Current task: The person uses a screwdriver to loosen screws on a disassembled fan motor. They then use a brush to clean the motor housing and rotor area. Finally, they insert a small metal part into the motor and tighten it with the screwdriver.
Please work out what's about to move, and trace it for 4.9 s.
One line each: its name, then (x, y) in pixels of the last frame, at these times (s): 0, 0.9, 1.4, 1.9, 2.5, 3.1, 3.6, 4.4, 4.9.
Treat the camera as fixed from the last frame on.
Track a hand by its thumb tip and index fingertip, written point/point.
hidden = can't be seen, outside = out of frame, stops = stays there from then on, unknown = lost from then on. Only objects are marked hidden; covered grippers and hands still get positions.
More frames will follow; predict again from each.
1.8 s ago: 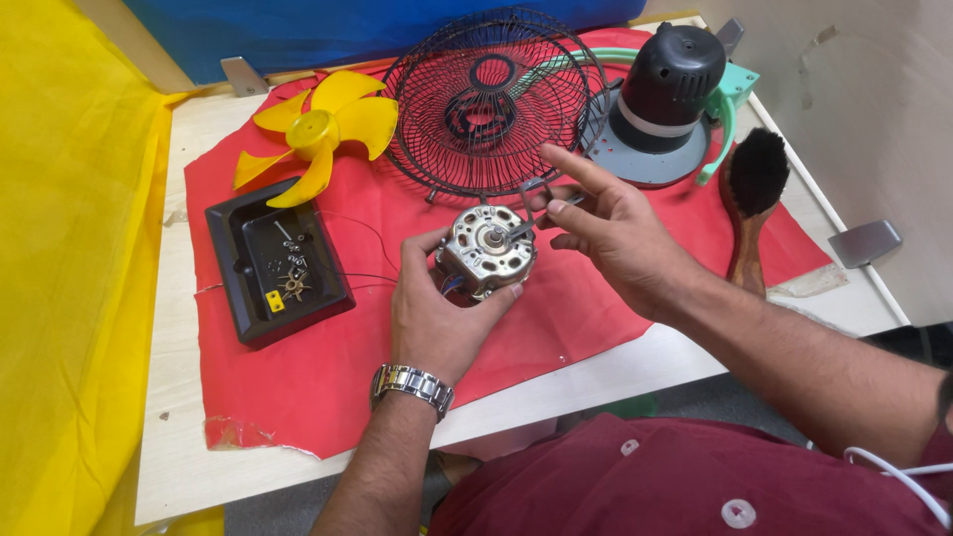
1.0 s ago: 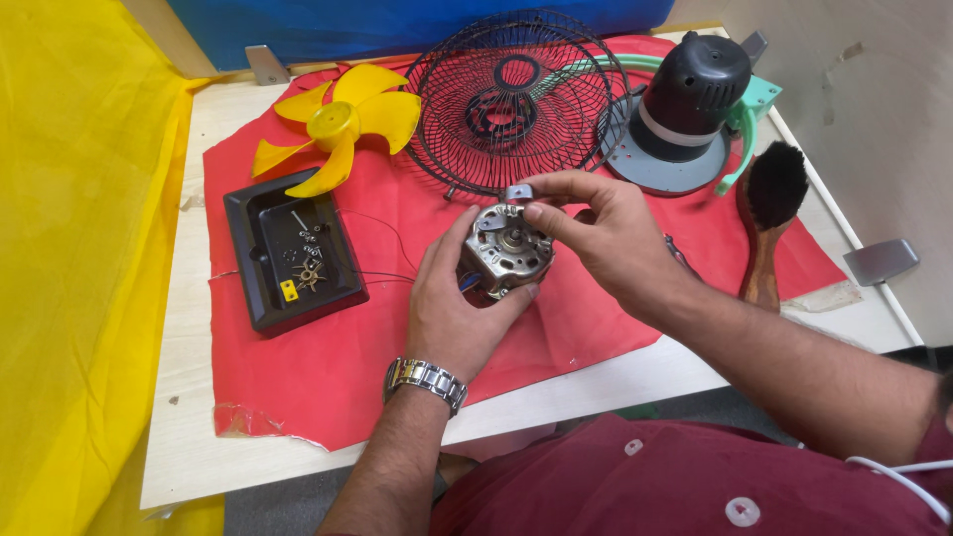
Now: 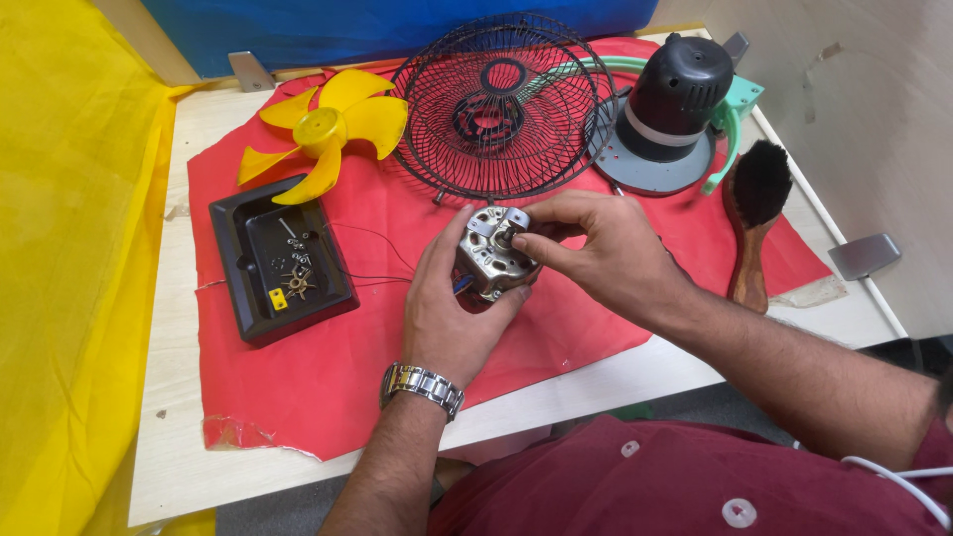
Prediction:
left hand: (530, 290)/(466, 204) (524, 295)/(463, 209) (524, 295)/(463, 209) (525, 292)/(469, 213) (530, 290)/(474, 202) (529, 289)/(471, 205) (520, 289)/(453, 221) (467, 243)/(446, 237) (471, 239)/(457, 234)
right hand: (523, 245)/(514, 216) (517, 248)/(507, 217) (518, 248)/(508, 220) (518, 247)/(509, 222) (524, 239)/(513, 213) (524, 241)/(511, 211) (508, 253)/(503, 232) (508, 260)/(499, 234) (512, 260)/(500, 231)

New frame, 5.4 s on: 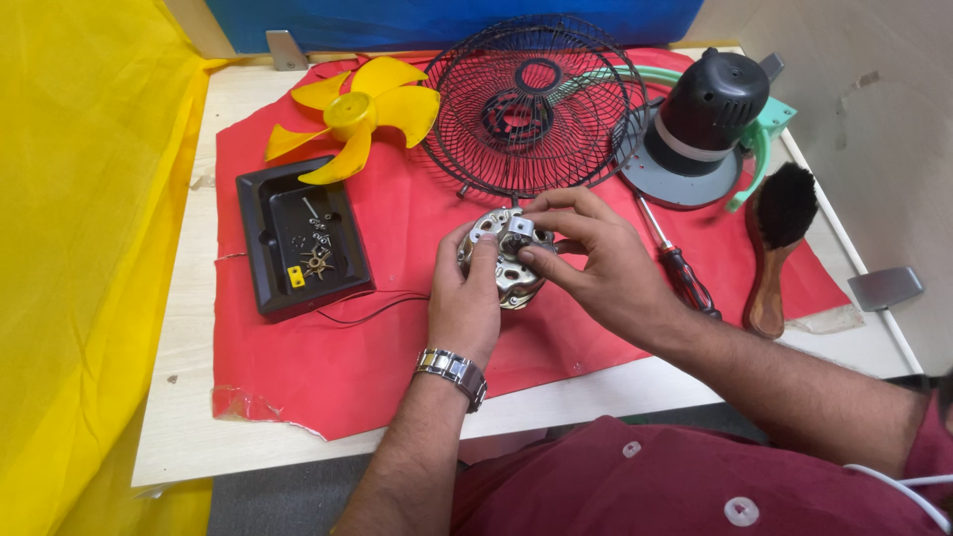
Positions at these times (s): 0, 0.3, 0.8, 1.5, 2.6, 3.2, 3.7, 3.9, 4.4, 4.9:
silver fan motor with wires: (505, 261) (476, 286) (405, 321) (385, 301) (402, 307) stops
U-shaped metal bracket: (520, 228) (475, 246) (397, 284) (383, 265) (404, 272) stops
left hand: (487, 232)/(481, 221) (446, 252)/(447, 241) (360, 309)/(365, 298) (340, 290)/(349, 279) (362, 291)/(362, 282) stops
right hand: (526, 260)/(520, 222) (499, 276)/(485, 247) (374, 232)/(369, 226) (293, 238)/(284, 230) (338, 227)/(331, 223) (303, 232)/(291, 215) (310, 214)/(303, 205) (309, 221)/(307, 212) (307, 226)/(296, 207) (293, 214)/(283, 208)

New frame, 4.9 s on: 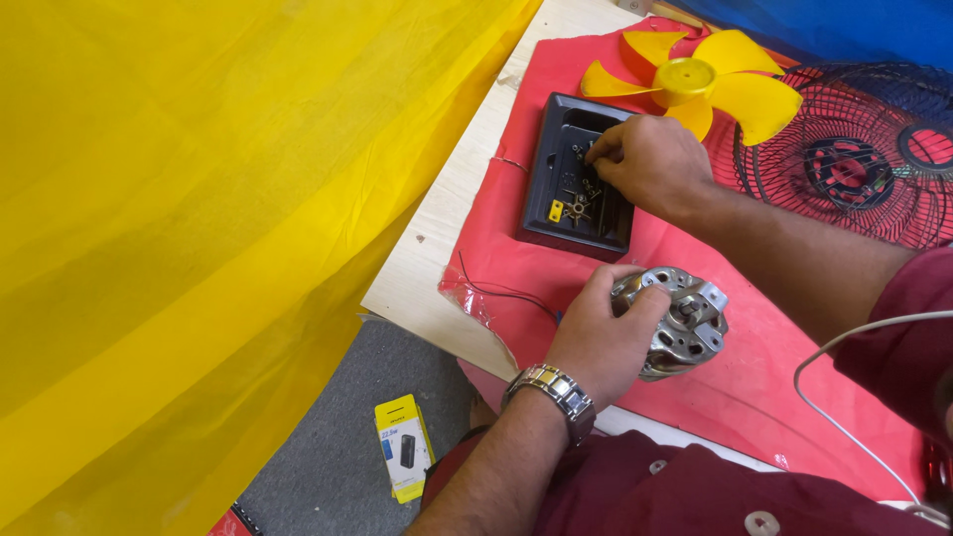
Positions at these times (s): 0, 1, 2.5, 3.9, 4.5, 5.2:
silver fan motor with wires: (677, 322) (679, 322) (714, 376) (697, 377) (707, 376) (705, 372)
U-shaped metal bracket: (712, 298) (713, 299) (772, 418) (787, 403) (797, 407) (802, 405)
small metal screw: hidden (621, 140) (760, 376) hidden hidden (744, 373)
left hand: (661, 291)/(645, 276) (666, 293)/(648, 278) (753, 396)/(708, 339) (742, 401)/(700, 340) (756, 404)/(706, 342) (746, 401)/(703, 337)
right hand: (602, 169)/(594, 158) (629, 150)/(632, 141) (776, 395)/(759, 381) (749, 396)/(754, 398) (761, 392)/(757, 388) (758, 388)/(738, 383)

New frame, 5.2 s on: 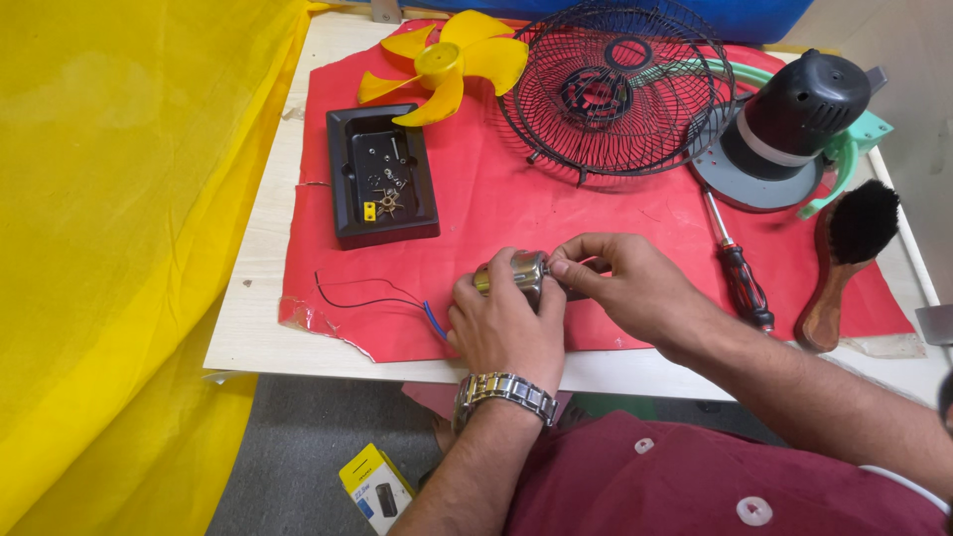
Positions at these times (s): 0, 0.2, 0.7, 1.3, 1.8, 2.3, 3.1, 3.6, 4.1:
silver fan motor with wires: (520, 277) (519, 277) (518, 277) (516, 275) (516, 275) (517, 276) (519, 277) (520, 277) (550, 267)
small metal screw: (546, 264) hidden hidden hidden hidden hidden hidden hidden (562, 229)
left hand: (555, 284)/(508, 250) (550, 283)/(507, 251) (548, 277)/(504, 250) (549, 281)/(504, 249) (550, 278)/(507, 248) (551, 278)/(508, 247) (552, 282)/(512, 249) (554, 282)/(510, 248) (550, 251)/(531, 231)
right hand: (557, 269)/(550, 273) (549, 264)/(542, 276) (552, 264)/(551, 260) (547, 270)/(556, 273) (544, 266)/(545, 257) (552, 267)/(555, 257) (552, 267)/(559, 274) (554, 267)/(558, 275) (579, 228)/(577, 231)

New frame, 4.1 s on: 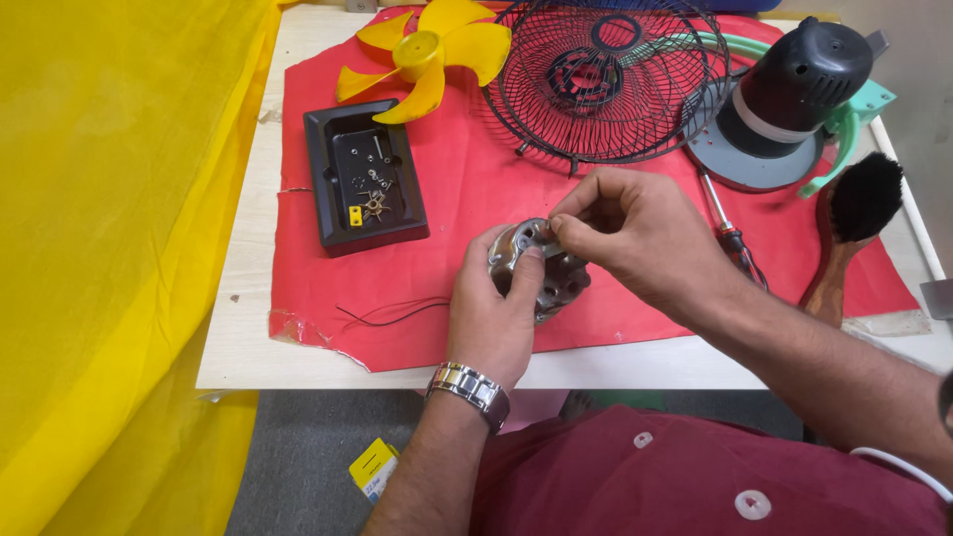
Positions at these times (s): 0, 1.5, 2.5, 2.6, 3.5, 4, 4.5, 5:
silver fan motor with wires: (536, 268) (550, 266) (564, 254) stops
U-shaped metal bracket: (567, 261) (577, 253) (612, 263) (618, 264) hidden hidden hidden hidden
left hand: (535, 252)/(515, 231) (542, 242)/(517, 225) (588, 257)/(543, 224) (593, 259)/(548, 224) (602, 262)/(557, 225) stops
right hand: (562, 228)/(561, 230) (547, 226)/(542, 220) (592, 246)/(588, 235) (597, 246)/(593, 236) (609, 250)/(597, 240) (609, 252)/(601, 240) (611, 249)/(605, 238) (605, 247)/(613, 237)

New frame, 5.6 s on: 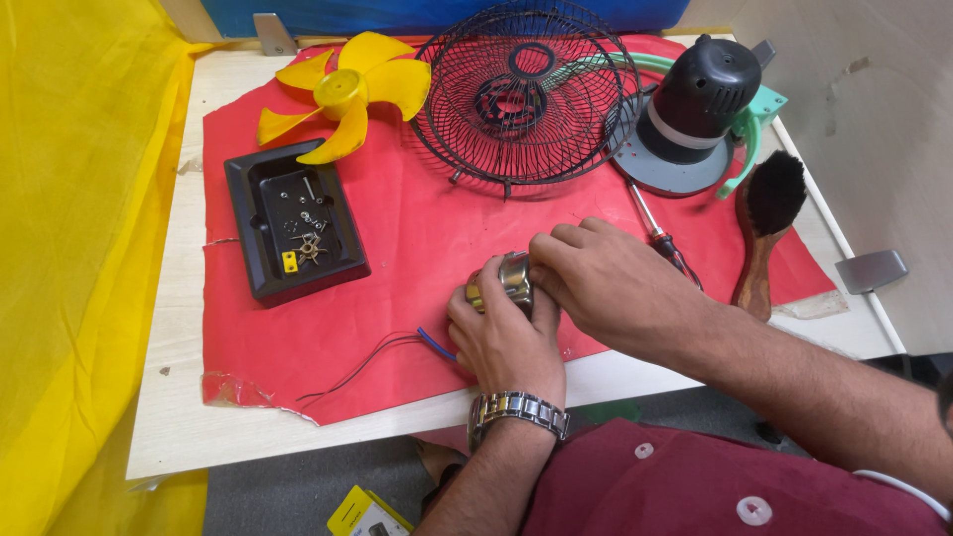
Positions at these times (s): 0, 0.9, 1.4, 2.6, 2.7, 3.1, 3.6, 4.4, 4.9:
right hand: (538, 284)/(550, 270) (537, 282)/(546, 273) (537, 280)/(545, 268) (536, 283)/(550, 265) (542, 285)/(551, 272) (531, 280)/(548, 270) (539, 284)/(551, 272) (532, 278)/(547, 266) (651, 270)/(674, 237)

